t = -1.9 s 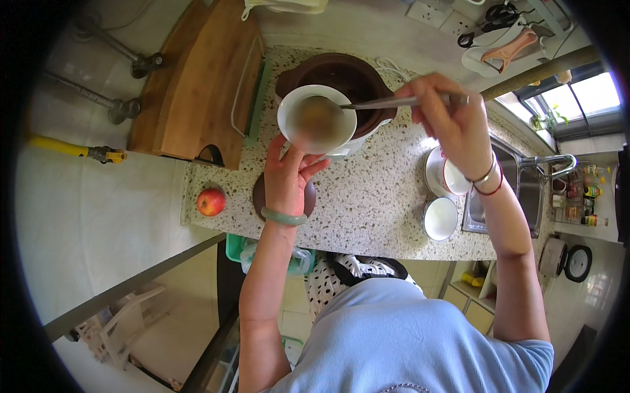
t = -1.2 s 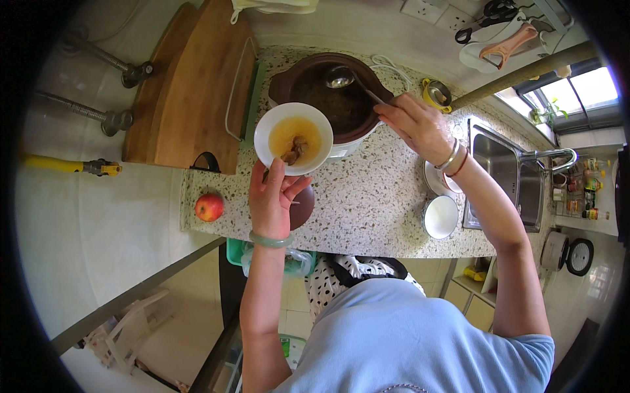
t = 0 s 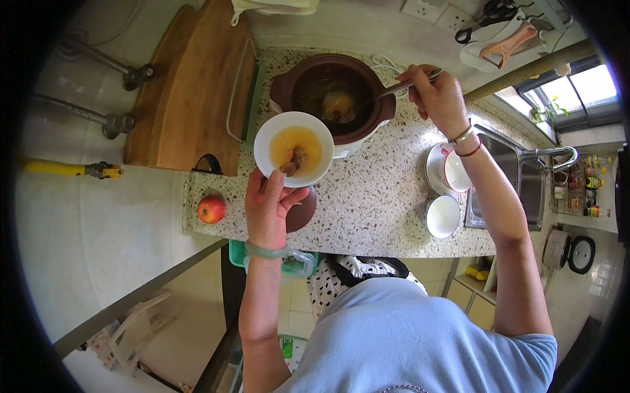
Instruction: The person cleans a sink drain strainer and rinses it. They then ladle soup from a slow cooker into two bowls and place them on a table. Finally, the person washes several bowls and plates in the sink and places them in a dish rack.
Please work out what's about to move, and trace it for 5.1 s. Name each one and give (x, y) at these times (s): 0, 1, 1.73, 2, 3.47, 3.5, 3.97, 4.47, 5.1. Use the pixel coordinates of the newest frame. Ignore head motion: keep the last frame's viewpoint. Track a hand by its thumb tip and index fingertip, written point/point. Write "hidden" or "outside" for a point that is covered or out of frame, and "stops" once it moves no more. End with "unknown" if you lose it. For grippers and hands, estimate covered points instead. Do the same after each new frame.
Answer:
small white bowl: (293, 149) (313, 129) (275, 157) (280, 155) (283, 153) (284, 153) (285, 153) (306, 137) (310, 143)
long metal soup ladle: (374, 97) (352, 111) (363, 106) (365, 106) (373, 91) (374, 91) (374, 88) (375, 80) (372, 92)
left hand: (277, 171)/(277, 158) (294, 149)/(299, 137) (255, 181)/(264, 168) (259, 180)/(269, 166) (263, 178)/(270, 167) (263, 178)/(271, 167) (265, 177)/(272, 163) (284, 157)/(291, 144) (286, 167)/(294, 151)
right hand: (413, 68)/(403, 84) (415, 163)/(412, 146) (373, 107)/(376, 102) (383, 94)/(382, 99) (397, 71)/(394, 80) (397, 70)/(395, 79) (413, 58)/(403, 74) (448, 56)/(426, 67) (406, 146)/(406, 131)

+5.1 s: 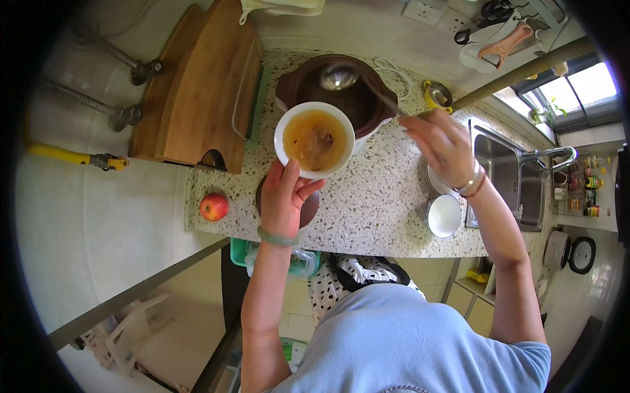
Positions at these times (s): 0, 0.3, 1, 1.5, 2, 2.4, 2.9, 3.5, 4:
small white bowl: (314, 140) (309, 181) (303, 221) (262, 244) (252, 241) (260, 217) (264, 202) (259, 199) (252, 199)
long metal soup ladle: (374, 90) (358, 121) (366, 108) (375, 109) stops
round brown ceramic pot lid: (288, 201) (288, 201) (288, 201) (280, 206) (286, 201) (314, 204) (328, 198) (331, 195) (337, 198)
left hand: (290, 162)/(298, 148) (289, 201)/(296, 185) (287, 245)/(291, 226) (254, 269)/(255, 251) (247, 263)/(247, 247) (253, 235)/(253, 223) (257, 218)/(257, 209) (252, 214)/(252, 206) (236, 221)/(236, 220)
right hand: (407, 142)/(407, 126) (385, 152)/(376, 141) (409, 126)/(392, 113) (295, 199)/(299, 193) (292, 199)/(294, 193) (324, 201)/(329, 196) (337, 199)/(342, 195) (334, 201)/(338, 197) (369, 201)/(373, 205)

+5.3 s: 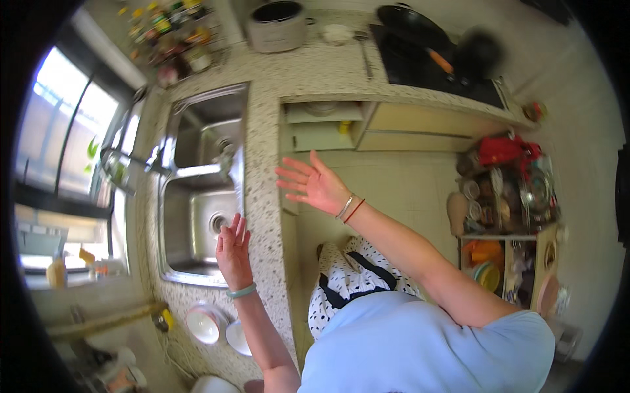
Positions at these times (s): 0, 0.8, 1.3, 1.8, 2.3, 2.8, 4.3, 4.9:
wide drawer with wire dish rack: (428, 123) (428, 123) (425, 123) (433, 122) (454, 145) (457, 146) (458, 128) (440, 108)
large white bowl with thin gold rim: hidden hidden hidden hidden (485, 128) (475, 144) (477, 140) (463, 126)
left hand: (233, 229)/(226, 218) (427, 116)/(432, 118) (435, 114)/(436, 115) (434, 122)/(433, 124) (441, 145)/(444, 145) (458, 156)/(461, 157) (447, 148)/(444, 147) (435, 122)/(430, 120)
right hand: (316, 150)/(286, 159) (470, 130)/(455, 120) (464, 125)/(450, 116) (468, 132)/(453, 125) (475, 142)/(465, 154) (469, 145)/(475, 144) (483, 151)/(472, 146) (470, 136)/(460, 132)

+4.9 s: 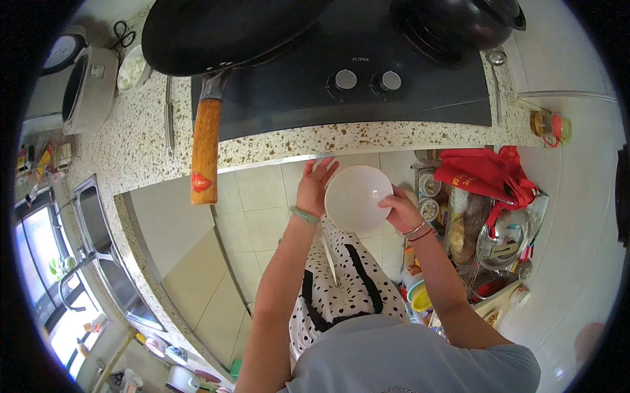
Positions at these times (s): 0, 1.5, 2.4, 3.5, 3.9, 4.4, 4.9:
wide drawer with wire dish rack: (320, 157) outside hidden hidden hidden hidden hidden
large white bowl with thin gold rim: (359, 198) outside outside outside stops
left hand: (323, 167)/(318, 158) outside/(193, 388) outside outside stops
right hand: (382, 202)/(371, 182) (162, 372)/(172, 369) (176, 390)/(172, 392) outside outside outside outside/(169, 391)

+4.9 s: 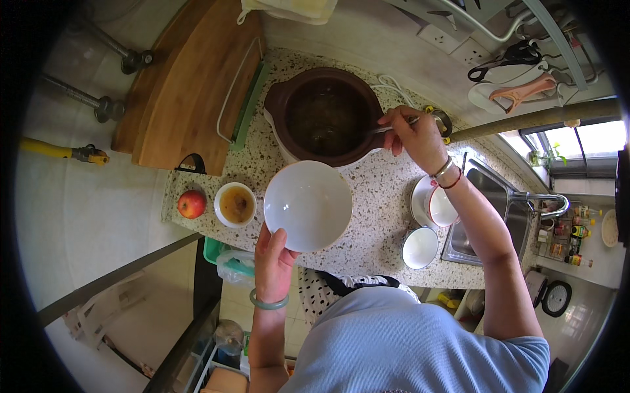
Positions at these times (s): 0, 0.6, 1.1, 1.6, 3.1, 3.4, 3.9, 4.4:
long metal soup ladle: (369, 132) (371, 117) (385, 91) (377, 155) (368, 139) (371, 133) (369, 125) (379, 115)
large white bowl with thin gold rim: (308, 206) (309, 199) (312, 178) (318, 159) (345, 212) (344, 210) (338, 207) (334, 204)
left hand: (282, 231)/(281, 208) (280, 225)/(281, 202) (283, 202)/(288, 183) (285, 184)/(292, 165) (318, 233)/(315, 207) (317, 230)/(313, 203) (308, 229)/(307, 203) (304, 226)/(303, 200)
right hand: (392, 113)/(384, 126) (406, 92)/(394, 107) (453, 62)/(432, 77) (454, 141)/(428, 152) (384, 145)/(384, 141) (394, 119)/(384, 132) (404, 102)/(391, 117) (415, 92)/(403, 108)

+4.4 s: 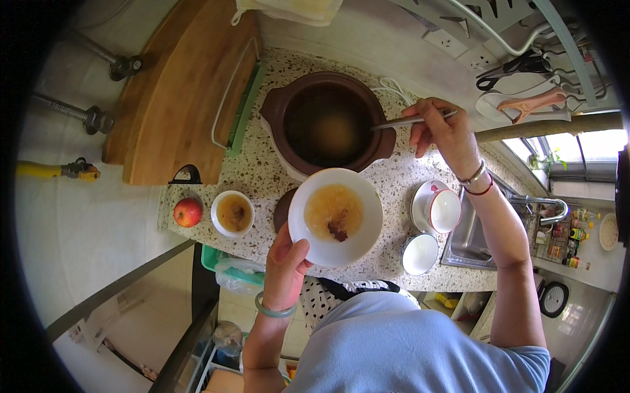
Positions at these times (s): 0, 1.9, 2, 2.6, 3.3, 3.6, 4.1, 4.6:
long metal soup ladle: (384, 125) (378, 126) (378, 129) (343, 143) (373, 122) (392, 104) (399, 152) (386, 169)
large white bowl with thin gold rim: (336, 217) (345, 205) (348, 209) (350, 222) (338, 216) (331, 206) (331, 177) (328, 177)
left hand: (305, 242)/(303, 213) (314, 229)/(314, 202) (317, 232)/(317, 206) (323, 244)/(318, 212) (307, 240)/(307, 212) (297, 230)/(300, 202) (295, 203)/(300, 178) (294, 205)/(296, 178)
right hand: (423, 101)/(409, 118) (417, 141)/(409, 138) (408, 141)/(401, 137) (359, 150)/(360, 146) (412, 98)/(399, 115) (458, 76)/(436, 93) (488, 122)/(458, 143) (446, 232)/(443, 221)

